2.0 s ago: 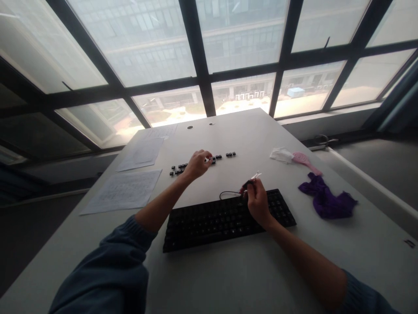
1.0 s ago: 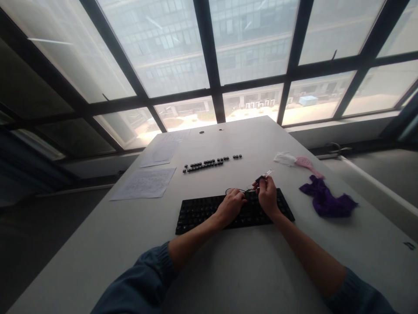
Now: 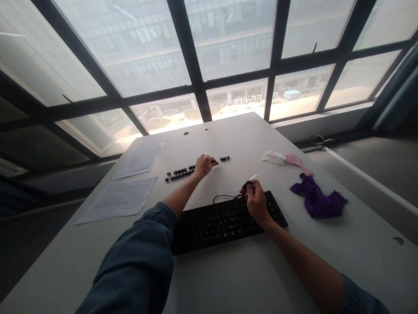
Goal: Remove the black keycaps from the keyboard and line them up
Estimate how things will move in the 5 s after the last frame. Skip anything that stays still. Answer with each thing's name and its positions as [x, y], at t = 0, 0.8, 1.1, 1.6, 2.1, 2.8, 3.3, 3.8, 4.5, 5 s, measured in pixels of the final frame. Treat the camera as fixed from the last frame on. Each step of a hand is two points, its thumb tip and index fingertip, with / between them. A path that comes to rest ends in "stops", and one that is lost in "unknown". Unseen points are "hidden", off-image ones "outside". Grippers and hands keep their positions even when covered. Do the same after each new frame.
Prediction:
keycap puller: [248, 183] [261, 177] [264, 180] [223, 198] [226, 200] [231, 194] [235, 189] [234, 187] [238, 185] [236, 191]
black keyboard: [223, 222] [223, 222] [223, 222] [206, 227] stops
small black keycap: hidden hidden hidden hidden hidden hidden [223, 200] [223, 162] stops
left hand: [216, 164]/[216, 163] [228, 180]/[229, 178] [227, 216]/[232, 211] [214, 212]/[220, 210] [226, 213]/[226, 209] [227, 208]/[228, 204] [224, 202]/[225, 199] [224, 163]/[225, 161] [216, 160]/[217, 159] [227, 208]/[229, 207]
right hand: [248, 184]/[246, 187] [260, 177]/[259, 180] [263, 177]/[262, 181] [225, 200]/[224, 204] [228, 202]/[226, 206] [231, 197]/[231, 199] [234, 189]/[234, 192] [234, 188]/[234, 190] [238, 186]/[237, 187] [237, 194]/[236, 198]

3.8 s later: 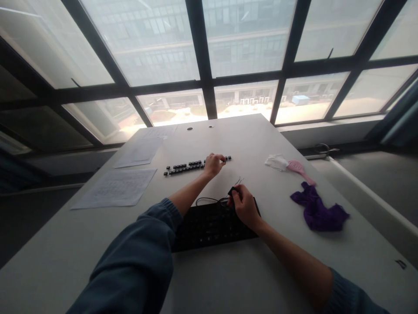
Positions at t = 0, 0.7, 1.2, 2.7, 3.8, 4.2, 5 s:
small black keycap: hidden hidden hidden [227, 196] [225, 162] stops
left hand: [225, 163]/[226, 161] [217, 160]/[218, 159] [223, 210]/[226, 209] [226, 198]/[228, 192] [226, 161]/[224, 158] [226, 163]/[223, 162] [227, 163]/[226, 160]

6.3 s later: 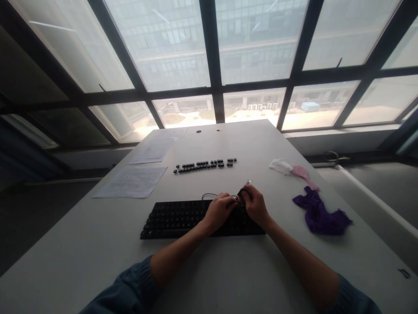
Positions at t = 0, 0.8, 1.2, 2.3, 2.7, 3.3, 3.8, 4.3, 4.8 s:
keycap puller: [242, 191] [237, 196] [242, 192] [242, 190] [242, 189] [247, 185] [258, 185] [245, 193] [245, 198]
left hand: [237, 203]/[237, 206] [236, 209]/[237, 208] [236, 204]/[238, 203] [235, 162]/[235, 160] [237, 163]/[238, 161] [235, 163]/[236, 158] [238, 195]/[240, 193] [234, 202]/[238, 200] [240, 207]/[243, 206]
right hand: [243, 191]/[242, 194] [239, 199]/[236, 202] [243, 193]/[241, 195] [243, 192]/[241, 192] [243, 191]/[241, 191] [248, 187]/[247, 187] [259, 186]/[258, 187] [248, 194]/[246, 198] [247, 198]/[245, 201]

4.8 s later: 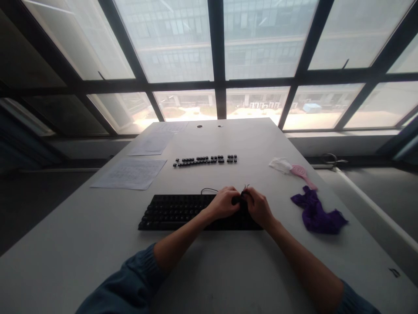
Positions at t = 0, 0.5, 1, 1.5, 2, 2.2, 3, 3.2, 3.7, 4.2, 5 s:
keycap puller: [244, 194] [250, 189] [252, 187] [253, 185] [253, 184] [253, 184] [250, 188] [245, 193] [255, 189] [259, 185] [263, 183]
left hand: [239, 203]/[242, 202] [242, 200]/[242, 198] [243, 201]/[246, 200] [240, 163]/[241, 160] [242, 160]/[244, 154] [241, 161]/[243, 155] [238, 196]/[242, 194] [242, 202]/[244, 199] [245, 198]/[247, 197] [249, 199]/[252, 197] [247, 158]/[248, 154]
right hand: [246, 194]/[244, 197] [250, 191]/[250, 194] [252, 187]/[251, 189] [254, 185]/[253, 187] [254, 185]/[253, 186] [254, 185]/[253, 187] [253, 190]/[250, 192] [249, 193]/[245, 197] [255, 190]/[254, 192] [261, 184]/[259, 186] [264, 181]/[263, 184]

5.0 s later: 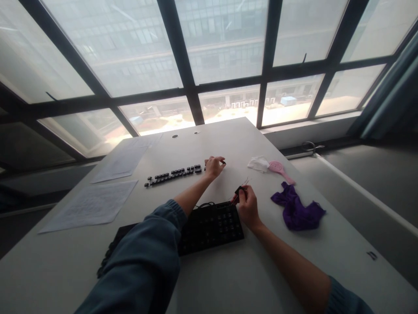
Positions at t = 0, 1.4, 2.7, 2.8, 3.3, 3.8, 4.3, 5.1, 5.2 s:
keycap puller: [239, 190] [238, 190] [227, 202] [226, 204] [235, 198] [238, 195] [241, 192] stops
left hand: [225, 164]/[226, 160] [222, 167]/[224, 159] [220, 213]/[226, 209] [224, 214]/[227, 210] [229, 209]/[229, 206] [230, 211]/[233, 209] [227, 164]/[228, 161] [227, 166]/[228, 155] [227, 166]/[228, 156]
right hand: [240, 189]/[240, 191] [239, 189]/[238, 192] [230, 203]/[228, 208] [230, 205]/[228, 209] [236, 199]/[235, 203] [240, 194]/[239, 196] [243, 191]/[242, 193] stops

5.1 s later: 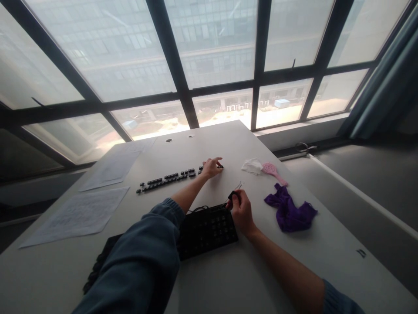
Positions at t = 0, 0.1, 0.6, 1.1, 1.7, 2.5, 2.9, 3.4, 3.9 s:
keycap puller: [233, 194] [233, 193] [233, 193] [234, 193] [230, 199] [233, 199] [228, 203] [237, 196] [238, 192]
small black keycap: hidden hidden hidden hidden hidden hidden hidden [222, 199] [226, 165]
left hand: [221, 169]/[222, 159] [221, 169]/[222, 159] [221, 170]/[222, 160] [211, 168]/[212, 159] [217, 214]/[222, 211] [228, 212]/[230, 208] [226, 212]/[228, 207] [224, 201]/[225, 196] [227, 166]/[229, 163]
right hand: [234, 195]/[232, 196] [234, 195]/[233, 196] [233, 195]/[232, 196] [236, 193]/[234, 194] [232, 201]/[230, 204] [234, 201]/[233, 204] [231, 204]/[228, 209] [239, 194]/[237, 196] [238, 193]/[237, 195]

